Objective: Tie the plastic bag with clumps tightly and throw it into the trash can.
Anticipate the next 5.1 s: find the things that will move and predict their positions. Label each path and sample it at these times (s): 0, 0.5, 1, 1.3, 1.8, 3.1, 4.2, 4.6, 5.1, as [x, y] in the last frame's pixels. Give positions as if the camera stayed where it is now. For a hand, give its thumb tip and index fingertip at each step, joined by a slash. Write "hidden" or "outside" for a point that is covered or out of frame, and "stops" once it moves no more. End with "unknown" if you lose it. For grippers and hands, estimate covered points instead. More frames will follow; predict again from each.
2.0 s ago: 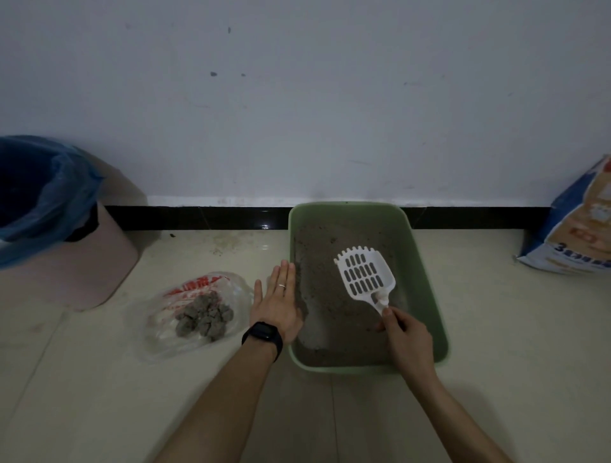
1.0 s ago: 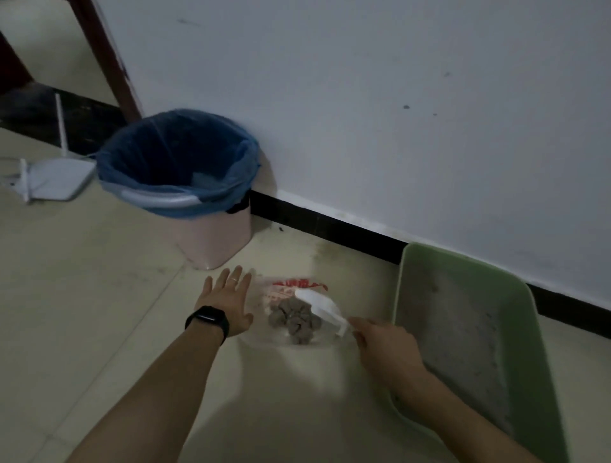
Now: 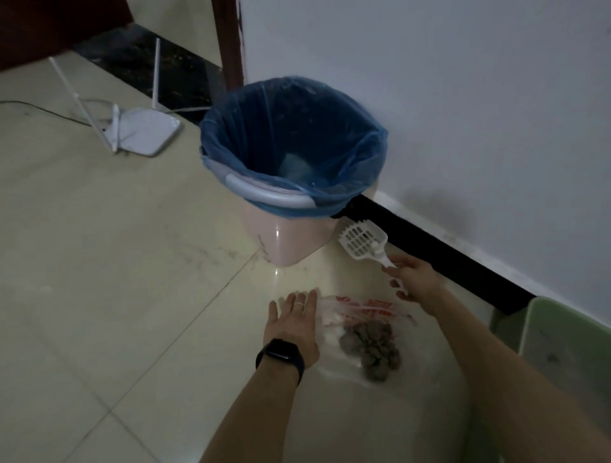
white litter scoop: [370, 247] [378, 251] [396, 275] stops
clear plastic bag with litter clumps: [368, 342] [363, 342] [365, 350] [377, 353] [397, 341] [368, 357] [385, 363] [369, 364] [367, 354]
left hand: [307, 334]/[310, 283] [324, 318]/[309, 276] [314, 333]/[295, 326] [334, 306]/[316, 303] [446, 281]/[424, 273] [453, 281]/[447, 264] [436, 332]/[398, 339] [435, 346]/[417, 355] [413, 304]/[399, 320]
right hand: [387, 267]/[389, 260] [421, 293]/[428, 302] [437, 375]/[450, 375] [451, 361]/[455, 362] [500, 325]/[490, 317] [376, 334]/[385, 355] [457, 322]/[433, 326] [445, 315]/[431, 335] [400, 329]/[408, 320]

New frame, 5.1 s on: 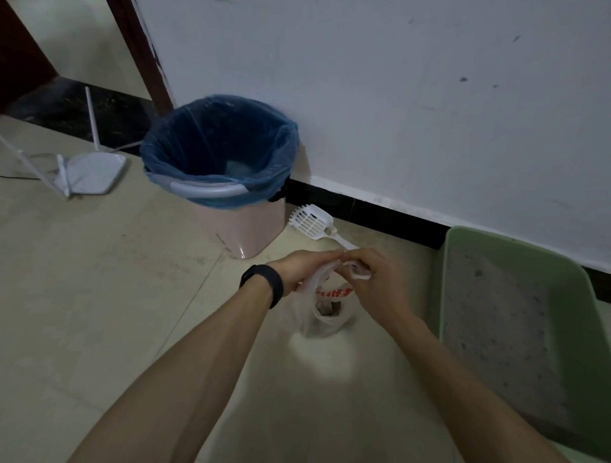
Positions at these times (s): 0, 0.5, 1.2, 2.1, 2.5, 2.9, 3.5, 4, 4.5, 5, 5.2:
clear plastic bag with litter clumps: [325, 302] [319, 297] [315, 318] [320, 322] [325, 318] [320, 334] [314, 332] [305, 338] [317, 338] [319, 332] [319, 339]
left hand: [343, 248]/[341, 266] [291, 236]/[298, 236] [263, 269]/[272, 284] [311, 296]/[309, 304] [328, 287]/[321, 297] [323, 304]/[320, 296] [323, 310]/[328, 311] [320, 308]/[324, 311] [329, 299]/[325, 302] [313, 293]/[310, 298] [306, 306]/[300, 308]
right hand: [337, 268]/[340, 259] [365, 270]/[363, 288] [417, 318]/[385, 332] [346, 317]/[336, 322] [342, 299]/[333, 302] [330, 303]/[321, 311] [339, 299]/[332, 300] [327, 325]/[326, 319] [335, 306]/[343, 304] [347, 302]/[344, 316] [354, 317]/[357, 334]

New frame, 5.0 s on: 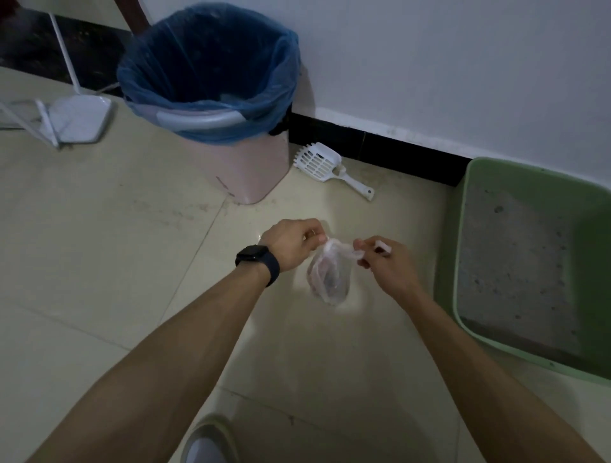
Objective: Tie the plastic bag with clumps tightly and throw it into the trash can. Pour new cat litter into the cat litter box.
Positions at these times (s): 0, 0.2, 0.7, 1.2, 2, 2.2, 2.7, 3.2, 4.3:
clear plastic bag with litter clumps: [330, 273] [330, 279] [324, 277] [326, 278] [277, 107] [218, 38] [228, 103] stops
left hand: [323, 234]/[320, 239] [316, 246]/[309, 249] [299, 260]/[295, 258] [313, 288]/[327, 267] [254, 44]/[262, 34] outside [204, 90]/[199, 80] [206, 79]/[211, 68] unknown
right hand: [359, 241]/[356, 255] [367, 256]/[369, 272] [361, 280]/[365, 292] [333, 312]/[347, 273] [299, 122]/[309, 85] [254, 76]/[273, 45] [240, 98]/[240, 70] [327, 21]/[313, 5] unknown

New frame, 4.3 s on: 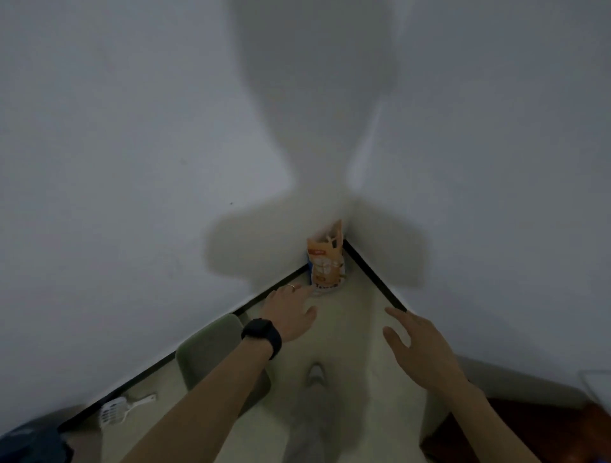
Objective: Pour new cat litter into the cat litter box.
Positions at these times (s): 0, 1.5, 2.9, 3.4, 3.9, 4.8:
blue and orange cat litter bag: [327, 262] [333, 256] [337, 258] [310, 316] [289, 376] [258, 388]
left hand: [317, 304]/[314, 284] [317, 276]/[317, 269] [337, 272]/[344, 272] [302, 313]/[308, 310] [249, 384]/[254, 373] [215, 394]/[222, 387]
right hand: [385, 328]/[386, 306] [353, 263]/[350, 263] [376, 295]/[381, 282] [356, 338]/[358, 324] [342, 390]/[349, 388] [312, 403]/[316, 397]

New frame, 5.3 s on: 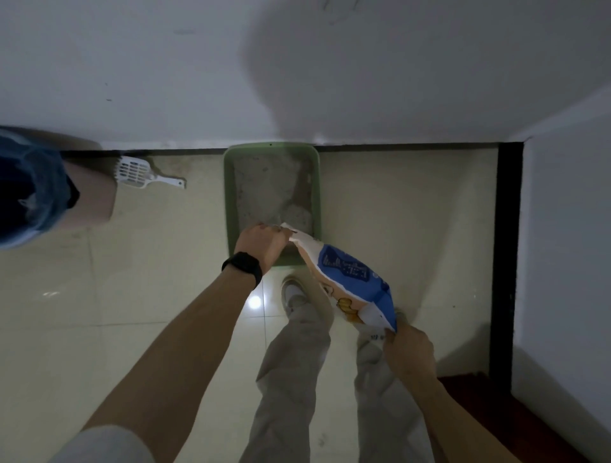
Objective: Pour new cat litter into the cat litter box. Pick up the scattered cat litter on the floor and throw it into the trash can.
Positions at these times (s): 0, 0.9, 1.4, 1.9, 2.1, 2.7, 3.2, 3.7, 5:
blue and orange cat litter bag: [347, 283] [354, 268] [336, 257] [336, 241] [354, 245] [406, 223] [447, 224] [568, 226] [513, 197]
left hand: [277, 236]/[285, 225] [275, 236]/[285, 228] [254, 230]/[271, 219] [270, 227]/[278, 223] [297, 236]/[302, 236] [389, 241]/[382, 245] [342, 249]/[336, 224] [478, 221]/[465, 221] [298, 329]/[295, 315]
right hand: [389, 330]/[392, 328] [402, 315]/[405, 320] [383, 306]/[386, 311] [389, 281]/[392, 284] [404, 285]/[404, 285] [385, 257]/[382, 239] [428, 249]/[422, 242] [577, 234]/[565, 248] [348, 323]/[343, 307]

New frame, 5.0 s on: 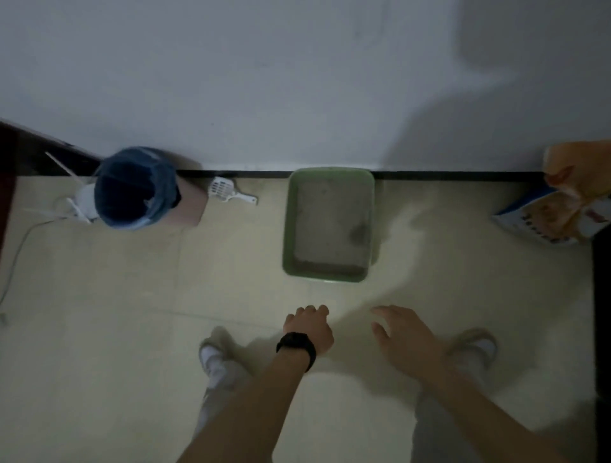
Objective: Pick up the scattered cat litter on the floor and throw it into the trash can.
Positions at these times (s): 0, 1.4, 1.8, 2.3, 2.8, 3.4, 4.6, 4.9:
left hand: [325, 325]/[325, 313] [256, 232]/[256, 230] [256, 229]/[256, 231] [258, 212]/[260, 214] [229, 218]/[227, 221] [135, 229]/[138, 228] [195, 265]/[197, 265] [188, 263]/[190, 264]
right hand: [374, 324]/[372, 309] [270, 228]/[278, 222] [272, 223]/[270, 223] [271, 220]/[272, 220] [273, 202]/[273, 201] [150, 209]/[154, 213] [212, 250]/[215, 251] [171, 244]/[177, 244]

